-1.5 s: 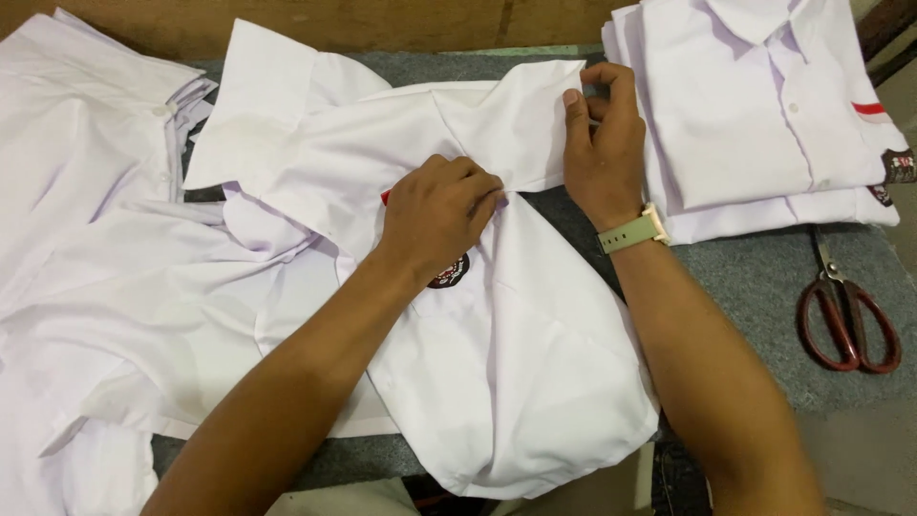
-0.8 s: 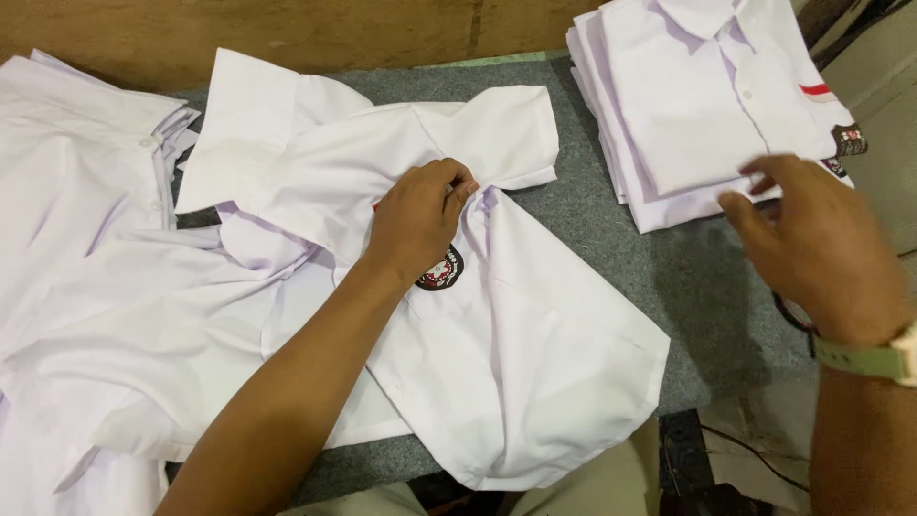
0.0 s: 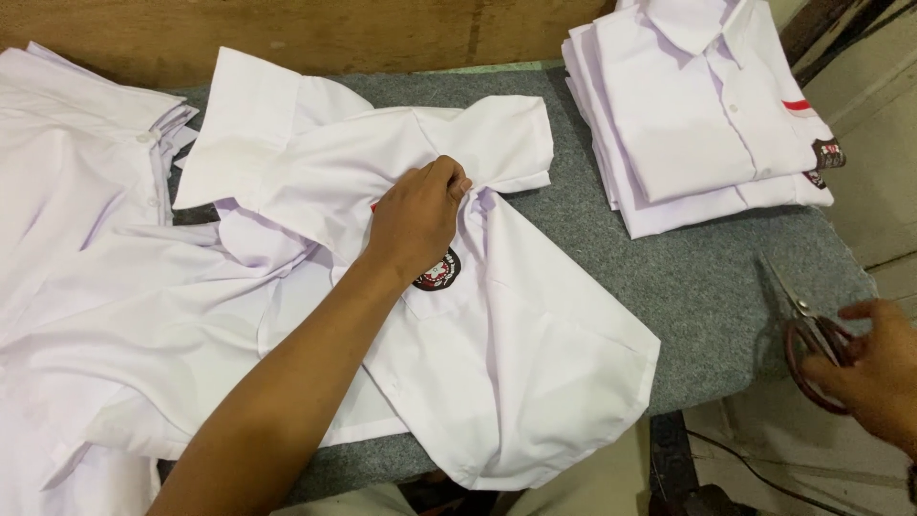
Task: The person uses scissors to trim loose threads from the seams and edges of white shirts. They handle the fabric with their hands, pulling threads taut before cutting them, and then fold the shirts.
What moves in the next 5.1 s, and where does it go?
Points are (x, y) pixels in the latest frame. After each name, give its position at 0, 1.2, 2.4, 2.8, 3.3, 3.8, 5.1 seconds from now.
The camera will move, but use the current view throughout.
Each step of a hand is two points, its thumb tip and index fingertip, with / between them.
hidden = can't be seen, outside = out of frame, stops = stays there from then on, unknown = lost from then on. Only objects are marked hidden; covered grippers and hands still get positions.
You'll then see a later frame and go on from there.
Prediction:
red-handled scissors: (805, 318) (506, 188) (497, 195) (498, 196) (508, 189) (513, 182) (529, 193)
left hand: (458, 183)/(450, 197) (447, 175)/(447, 185) (439, 188)/(451, 190) (448, 170)/(447, 182) (447, 197)/(454, 171) (471, 193)/(471, 188) (453, 170)/(451, 186)
right hand: (802, 357)/(842, 315) (527, 217)/(529, 187) (519, 223)/(517, 191) (519, 223)/(517, 188) (527, 217)/(528, 181) (533, 211)/(535, 170) (555, 225)/(551, 181)

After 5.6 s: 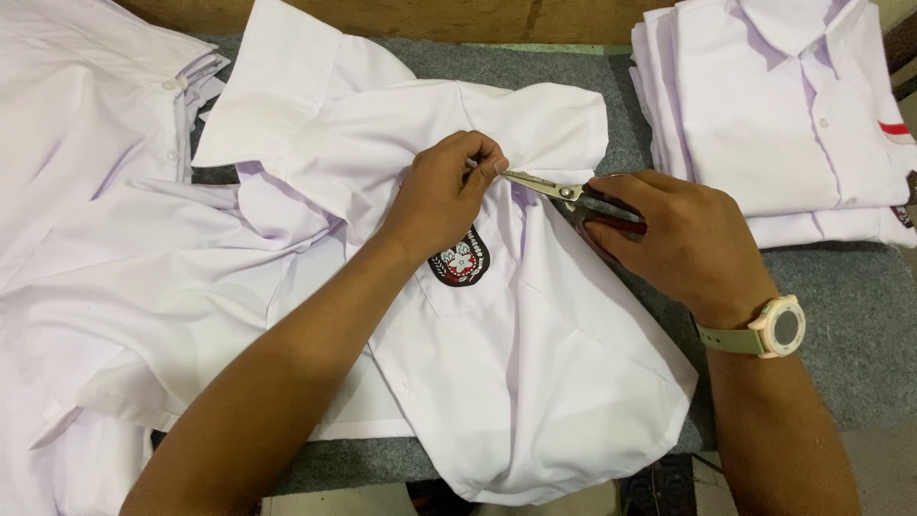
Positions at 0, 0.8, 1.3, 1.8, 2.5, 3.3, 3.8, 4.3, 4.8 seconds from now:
red-handled scissors: (572, 195) (564, 193) (559, 190) (557, 184) (621, 137) (619, 134) (621, 131) stops
left hand: (498, 160)/(494, 175) (497, 158)/(495, 170) (495, 157)/(495, 168) (473, 133)/(476, 147) outside (474, 167)/(467, 150) (452, 122)/(456, 128) outside (472, 184)/(477, 172)
right hand: (593, 226)/(595, 180) (584, 222)/(588, 178) (578, 220)/(582, 178) (576, 216)/(582, 170) (631, 176)/(648, 130) (620, 171)/(644, 129) stops

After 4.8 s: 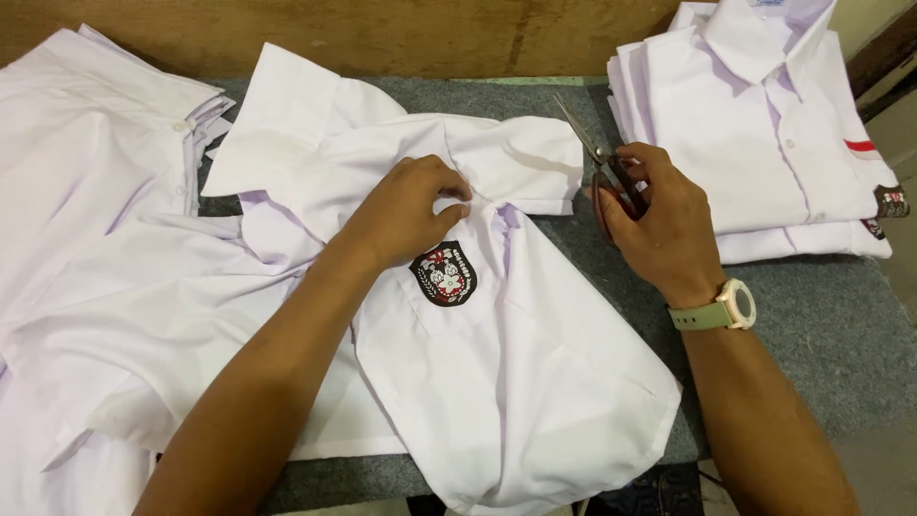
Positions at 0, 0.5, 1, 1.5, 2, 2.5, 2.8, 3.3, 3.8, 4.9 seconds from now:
red-handled scissors: (602, 159) (606, 157) (605, 160) (541, 226) (540, 241) (578, 185) (569, 190) (554, 197) (442, 189) (444, 227)
left hand: (460, 210)/(464, 199) (539, 187)/(550, 198) (464, 188)/(481, 174) (448, 245)/(458, 240) (445, 223)/(449, 227) (429, 185)/(450, 181) (409, 183)/(422, 179) (347, 251)/(332, 200) (366, 237)/(366, 218) (357, 224)/(364, 192)
right hand: (604, 192)/(621, 153) (609, 191)/(626, 153) (609, 192)/(626, 153) (567, 251)/(558, 208) (560, 265)/(549, 221) (587, 219)/(592, 178) (583, 223)/(583, 182) (569, 232)/(570, 185) (472, 235)/(463, 174) (470, 245)/(462, 206)

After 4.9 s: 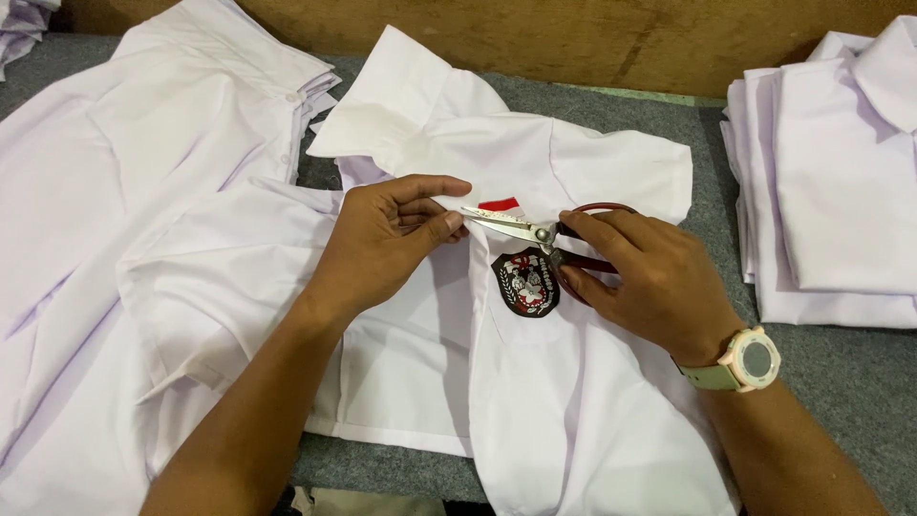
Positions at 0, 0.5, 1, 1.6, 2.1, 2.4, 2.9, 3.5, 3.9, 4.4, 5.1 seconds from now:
red-handled scissors: (543, 235) (543, 235) (542, 237) (544, 237) (541, 236) (539, 238) (540, 240) (537, 243) (539, 235) (558, 222) (537, 240)
left hand: (460, 219)/(469, 188) (461, 221)/(469, 189) (458, 215)/(466, 196) (462, 219)/(464, 182) (471, 226)/(453, 154) (474, 225)/(447, 145) (473, 226)/(447, 145) (472, 228)/(452, 149) (471, 227)/(453, 150) (467, 221)/(471, 197) (427, 218)/(436, 217)

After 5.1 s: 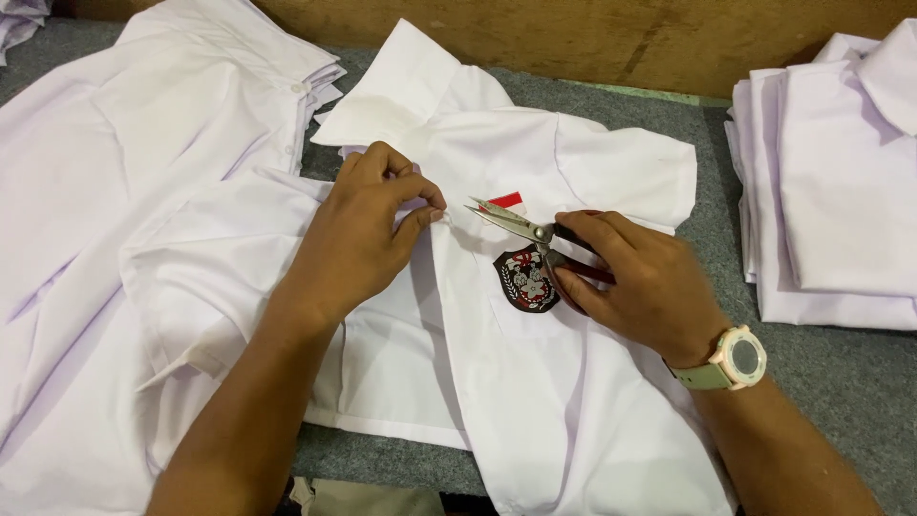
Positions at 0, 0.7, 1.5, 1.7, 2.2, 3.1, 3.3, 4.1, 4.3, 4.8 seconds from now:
red-handled scissors: (542, 235) (530, 245) (530, 243) (527, 244) (526, 243) (523, 242) stops
right hand: (562, 266)/(566, 221) (554, 271)/(550, 231) (554, 271)/(550, 231) (552, 272)/(548, 232) (551, 269)/(547, 231) (546, 265)/(548, 231) stops

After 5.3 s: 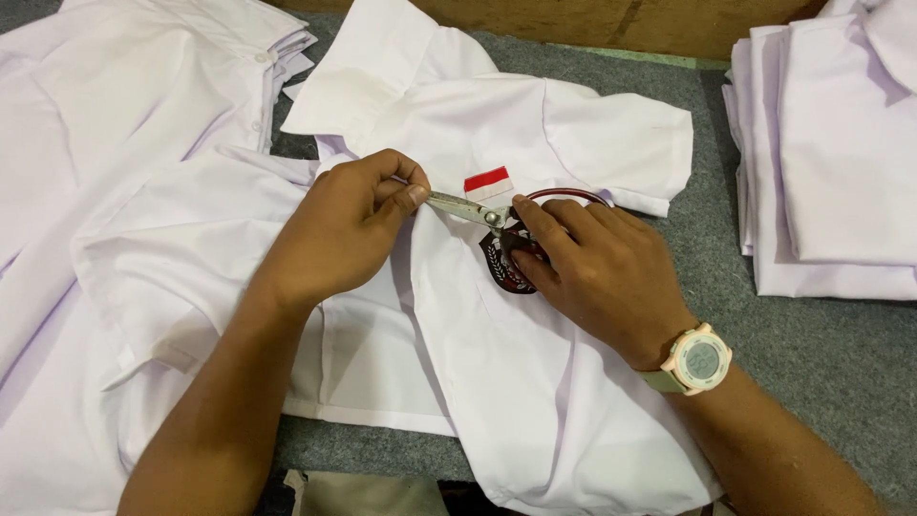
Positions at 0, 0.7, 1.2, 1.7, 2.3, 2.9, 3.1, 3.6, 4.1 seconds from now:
left hand: (420, 189)/(421, 206) (419, 185)/(423, 204) (419, 186)/(423, 206) (412, 177)/(419, 193) (393, 195)/(421, 184) (394, 195)/(424, 182) (392, 197)/(424, 184) (414, 176)/(421, 196) (401, 181)/(426, 181)

